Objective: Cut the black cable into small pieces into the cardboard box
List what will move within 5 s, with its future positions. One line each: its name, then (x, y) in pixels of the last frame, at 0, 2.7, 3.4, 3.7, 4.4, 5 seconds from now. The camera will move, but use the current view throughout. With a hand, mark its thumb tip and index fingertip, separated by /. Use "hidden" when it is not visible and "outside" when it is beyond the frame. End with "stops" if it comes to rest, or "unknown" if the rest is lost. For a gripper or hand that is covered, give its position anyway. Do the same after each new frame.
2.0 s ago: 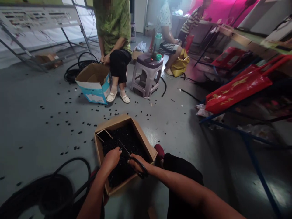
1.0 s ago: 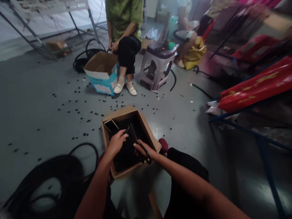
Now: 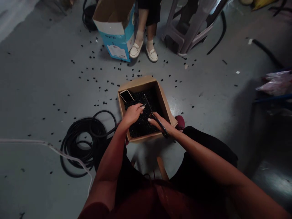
large black scissors: (154, 115) (151, 126) (154, 117) (153, 118) stops
left hand: (143, 107)/(145, 109) (141, 115)/(139, 117) (142, 106)/(145, 107) (143, 108)/(146, 109) (144, 112)/(143, 118) (140, 107)/(142, 104)
right hand: (148, 120)/(148, 117) (146, 127)/(150, 129) (149, 121)/(149, 118) (148, 122)/(149, 117) (150, 124)/(152, 125) (150, 120)/(152, 123)

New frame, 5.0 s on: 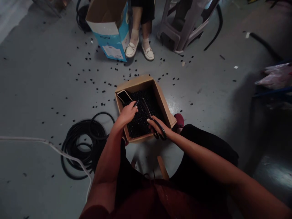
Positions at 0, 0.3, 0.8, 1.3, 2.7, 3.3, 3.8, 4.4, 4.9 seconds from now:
left hand: (136, 107)/(139, 104) (136, 107)/(138, 103) (139, 107)/(142, 106) (141, 110)/(144, 112) (139, 114)/(138, 117) (139, 107)/(141, 105) (140, 108)/(142, 107) (141, 111)/(144, 111) (140, 113)/(140, 117)
right hand: (147, 120)/(150, 123) (146, 119)/(147, 118) (145, 123)/(146, 118) (147, 122)/(148, 120) (147, 127)/(149, 128) (147, 120)/(149, 120) (146, 123)/(147, 119) (147, 122)/(148, 120) (149, 125)/(150, 125)

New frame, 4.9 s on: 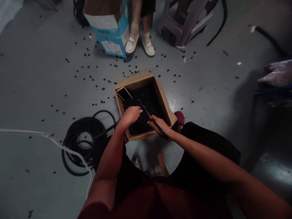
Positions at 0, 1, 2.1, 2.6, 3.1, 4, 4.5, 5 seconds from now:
left hand: (141, 110)/(140, 114) (139, 106)/(141, 102) (141, 108)/(144, 109) (141, 108)/(142, 110) (137, 108)/(138, 111) (141, 108)/(142, 111) (140, 111)/(139, 116) unknown
right hand: (149, 123)/(150, 123) (148, 117)/(149, 116) (146, 122)/(147, 117) (150, 117)/(152, 119) (149, 117)/(151, 120) (146, 120)/(147, 118) unknown

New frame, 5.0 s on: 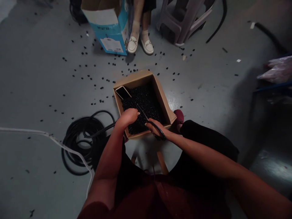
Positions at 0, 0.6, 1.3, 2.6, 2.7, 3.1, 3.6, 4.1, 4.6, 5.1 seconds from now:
large black scissors: (149, 122) (151, 117) (151, 114) (150, 119) (149, 120) (149, 120) (151, 121) (152, 157) (155, 178) (159, 197)
coiled black cable: (93, 133) (92, 133) (93, 133) (93, 135) (93, 135) (93, 135) (81, 147) (52, 192) outside outside
right hand: (146, 124)/(149, 126) (145, 119)/(148, 121) (145, 119)/(146, 114) (147, 123)/(149, 124) (147, 124)/(149, 125) (147, 124)/(149, 125) (144, 124)/(150, 124) (147, 161)/(152, 160) (153, 189)/(154, 182) unknown

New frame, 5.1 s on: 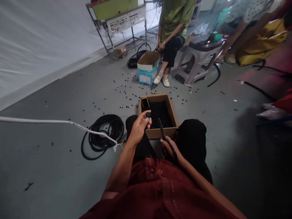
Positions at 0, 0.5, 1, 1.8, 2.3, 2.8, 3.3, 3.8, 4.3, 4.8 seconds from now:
large black scissors: (164, 133) (166, 134) (171, 129) (172, 125) (175, 123) (170, 137) (166, 137) (164, 133) (162, 132) (165, 135)
coiled black cable: (112, 127) (115, 131) (114, 132) (115, 133) (117, 130) (116, 131) (117, 131) (116, 130) stops
left hand: (149, 117)/(151, 112) (150, 120)/(149, 114) (157, 129)/(158, 122) (159, 134)/(159, 123) (157, 133)/(160, 129) (153, 128)/(155, 123) (156, 130)/(158, 125) (156, 126)/(157, 123) (155, 124)/(156, 123) (150, 124)/(152, 120)

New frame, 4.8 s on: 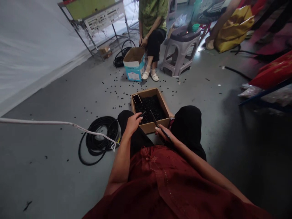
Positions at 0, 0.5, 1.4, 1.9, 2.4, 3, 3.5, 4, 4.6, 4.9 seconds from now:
large black scissors: (157, 125) (156, 127) (156, 123) (155, 120) (155, 123) (155, 128) (155, 127) (156, 125) (154, 123) (157, 122)
left hand: (142, 118)/(143, 114) (143, 118)/(144, 115) (147, 118)/(149, 118) (147, 114)/(149, 116) (144, 117)/(146, 112) (145, 120)/(146, 118) (146, 122)/(148, 119) (144, 123)/(145, 124) (144, 117)/(143, 120) (143, 115)/(143, 119)

